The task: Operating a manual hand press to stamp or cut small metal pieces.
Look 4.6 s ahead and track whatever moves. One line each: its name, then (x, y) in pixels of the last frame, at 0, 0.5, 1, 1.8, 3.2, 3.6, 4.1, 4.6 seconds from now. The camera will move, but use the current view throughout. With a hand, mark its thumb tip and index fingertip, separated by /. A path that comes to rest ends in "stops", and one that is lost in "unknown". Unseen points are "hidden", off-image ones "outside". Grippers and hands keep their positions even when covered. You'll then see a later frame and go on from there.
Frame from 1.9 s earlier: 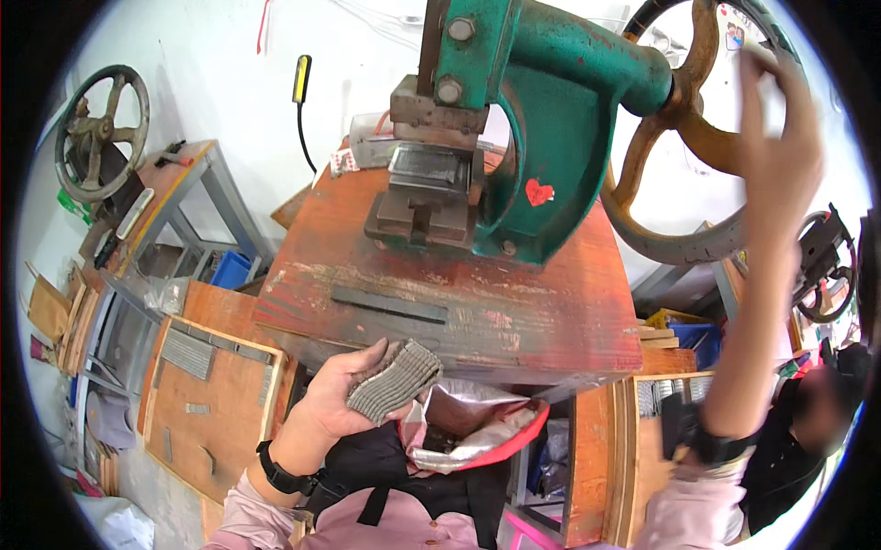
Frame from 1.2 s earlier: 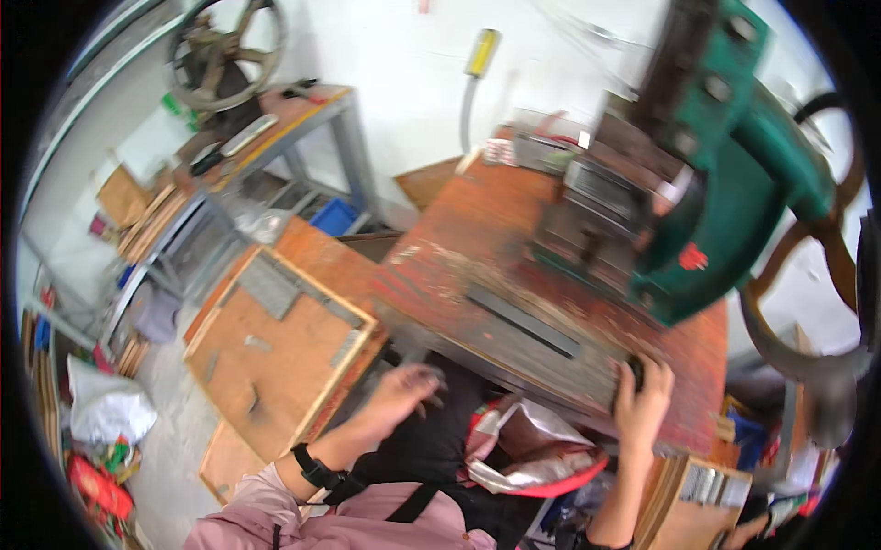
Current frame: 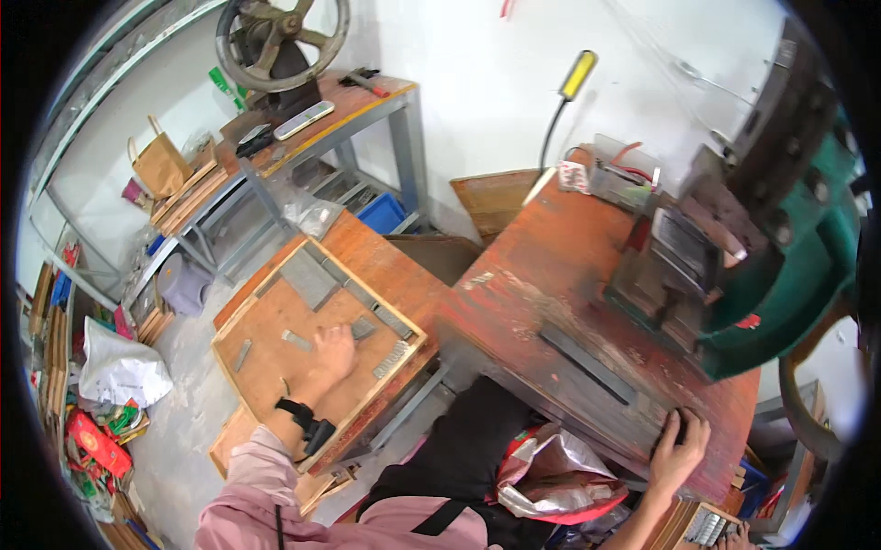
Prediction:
long flat dark metal bar: (588, 363) (588, 363) (588, 363) (588, 363) (658, 240) (660, 242) (662, 251) (656, 238)
small dark block: (680, 428) (666, 421) (631, 415) hidden (683, 421) hidden hidden hidden
bunch of small metal strips: (359, 329) (425, 333) (619, 400) (693, 239) stops
left hand: (353, 345)/(345, 334) (415, 359)/(426, 331) (581, 397)/(616, 376) (672, 230)/(662, 139) (642, 235)/(632, 205) (648, 239)/(638, 208) (654, 244)/(651, 214) (661, 242)/(608, 205)
right hand: (678, 417)/(682, 411) (662, 413)/(677, 406) (607, 419)/(643, 377) (693, 251)/(737, 235) (682, 416)/(691, 409) (761, 440)/(774, 428) unknown

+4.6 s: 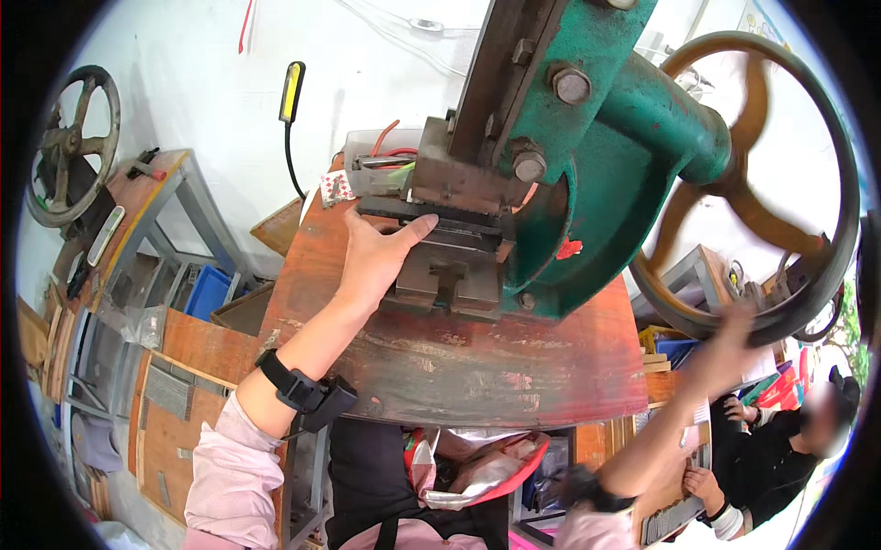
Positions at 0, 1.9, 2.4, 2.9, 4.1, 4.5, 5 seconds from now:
large spoked press handwheel: (741, 179) hidden hidden (726, 168) stops
long flat dark metal bar: (427, 216) (399, 351) stops
bunch of small metal strips: (463, 203) (463, 203) (457, 213) (431, 462) hidden hidden hidden
bunch of small metal strips: hidden hidden hidden hidden hidden (193, 392) (239, 422)
left hand: (430, 219)/(370, 203) (447, 282)/(456, 244) (459, 263)/(461, 225) (405, 421)/(443, 422) (195, 409)/(184, 396) (199, 409)/(182, 395) (243, 438)/(227, 422)

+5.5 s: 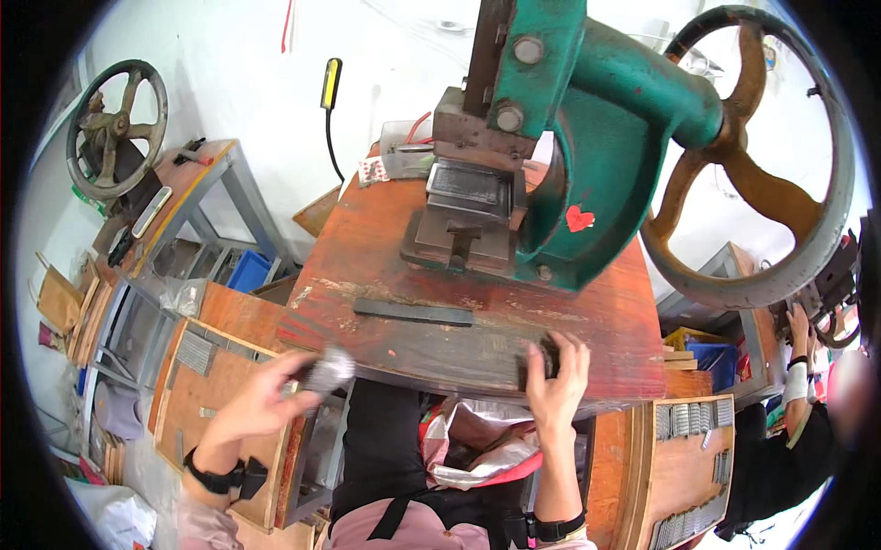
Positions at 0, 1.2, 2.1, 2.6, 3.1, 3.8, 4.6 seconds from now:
long flat dark metal bar: (413, 312) (413, 312) (434, 200) (450, 190) (458, 192) (449, 190) (451, 189)
small dark block: (548, 357) hidden (534, 335) (520, 335) hidden hidden hidden
bunch of small metal strips: (328, 371) (474, 175) stops
left hand: (316, 400)/(319, 356) (463, 173)/(417, 105) (407, 222)/(403, 193) (443, 195)/(431, 170) (449, 196)/(430, 170) (458, 189)/(433, 182) (455, 190)/(442, 186)
right hand: (532, 350)/(552, 334) (493, 193)/(530, 161) (516, 335)/(548, 303) (510, 336)/(525, 314) (662, 313)/(666, 292) (813, 188)/(821, 212) (768, 240)/(785, 245)

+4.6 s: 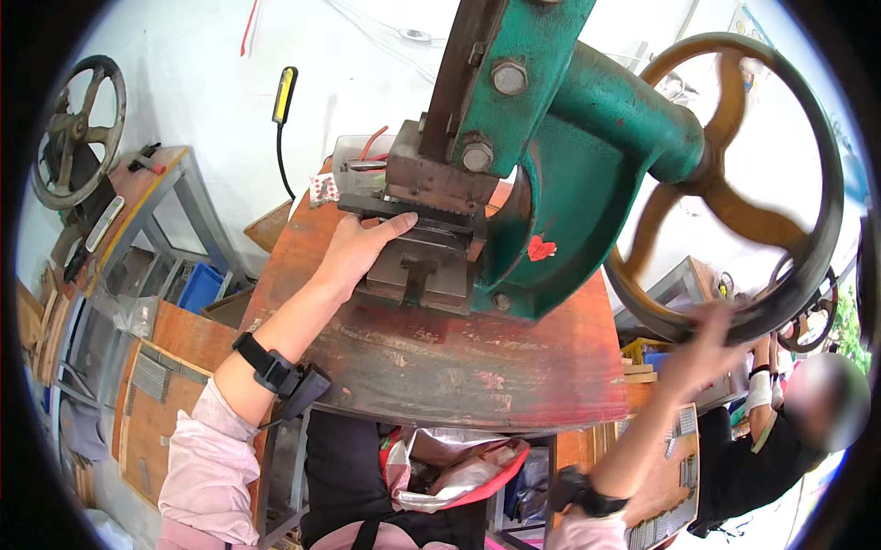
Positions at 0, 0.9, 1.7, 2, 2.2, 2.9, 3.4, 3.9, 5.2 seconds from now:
long flat dark metal bar: (406, 213) (372, 335) stops
bunch of small metal strips: (434, 203) (434, 203) (415, 257) (379, 402) (407, 456) hidden hidden hidden hidden
bunch of small metal strips: hidden hidden hidden hidden hidden hidden (170, 380) (234, 433) (420, 346)
left hand: (411, 218)/(397, 210) (351, 334)/(347, 295) (403, 268)/(407, 249) (358, 359)/(397, 367) (397, 426)/(425, 436) (180, 403)/(172, 394) (177, 397)/(162, 383) (239, 447)/(225, 436) (393, 362)/(396, 302)
right hand: (739, 276)/(756, 277) (777, 88)/(800, 94) (777, 85)/(800, 95) unknown

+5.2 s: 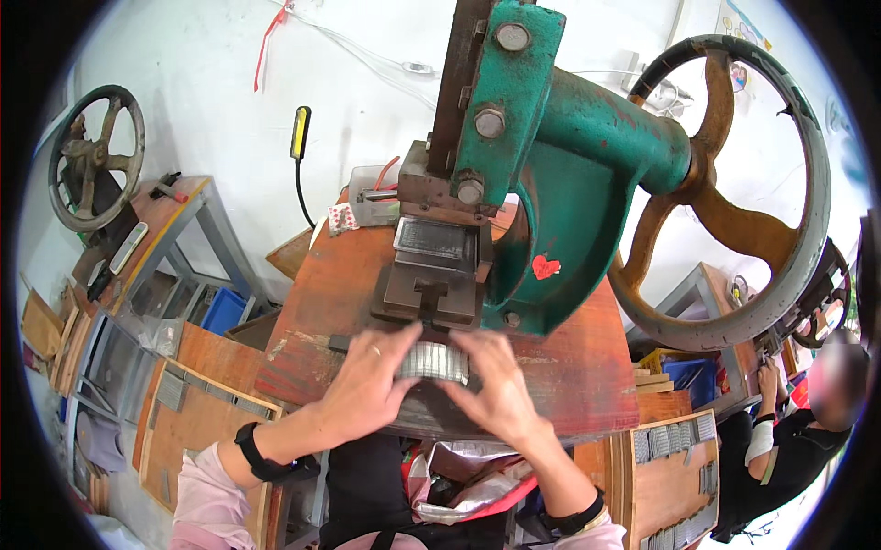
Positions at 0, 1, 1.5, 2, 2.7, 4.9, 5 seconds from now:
long flat dark metal bar: (344, 344) (386, 315) (420, 238) (431, 240) (420, 241) (398, 349) (398, 349)
bunch of small metal strips: (434, 362) (443, 230) (443, 230) (443, 230) (443, 230) (459, 251) (451, 297)
left hand: (411, 378)/(411, 322) (358, 332)/(362, 304) (410, 247)/(392, 219) (425, 248)/(408, 222) (431, 245)/(366, 226) (450, 269)/(451, 236) (442, 313)/(439, 288)
right hand: (444, 380)/(459, 326) (468, 368)/(507, 331) (467, 378)/(480, 359) (686, 316)/(689, 294) (786, 197)/(793, 227) (763, 67)/(774, 89) (759, 61)/(773, 85)

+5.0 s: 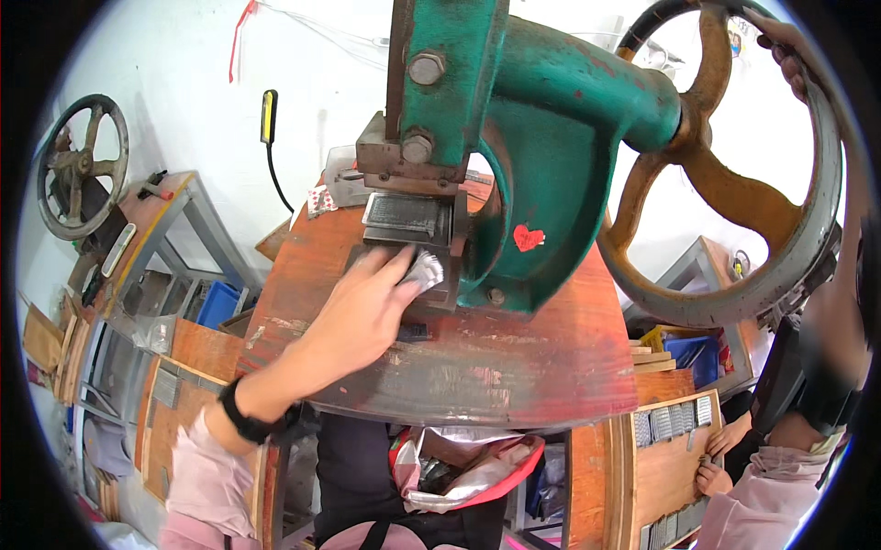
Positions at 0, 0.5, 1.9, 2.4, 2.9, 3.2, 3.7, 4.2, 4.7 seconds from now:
long flat dark metal bar: (402, 331) (402, 331) (402, 331) (402, 331) (402, 331) (402, 331) (402, 331) (369, 334) (395, 217)
small dark block: hidden hidden (546, 375) (529, 381) (437, 389) (440, 388) (459, 377) (478, 366) (497, 355)
bunch of small metal strips: (421, 272) (438, 463) hidden hidden hidden hidden hidden hidden hidden
bunch of small metal strips: hidden hidden (207, 401) (221, 429) (410, 384) (404, 385) (408, 205) stops
left hand: (414, 291)/(412, 264) (419, 441)/(442, 444) (204, 412)/(199, 404) (226, 426)/(223, 419) (378, 405)/(390, 371) (377, 401)/(385, 351) (397, 215)/(333, 140) (350, 345)/(355, 315) (376, 220)/(356, 188)

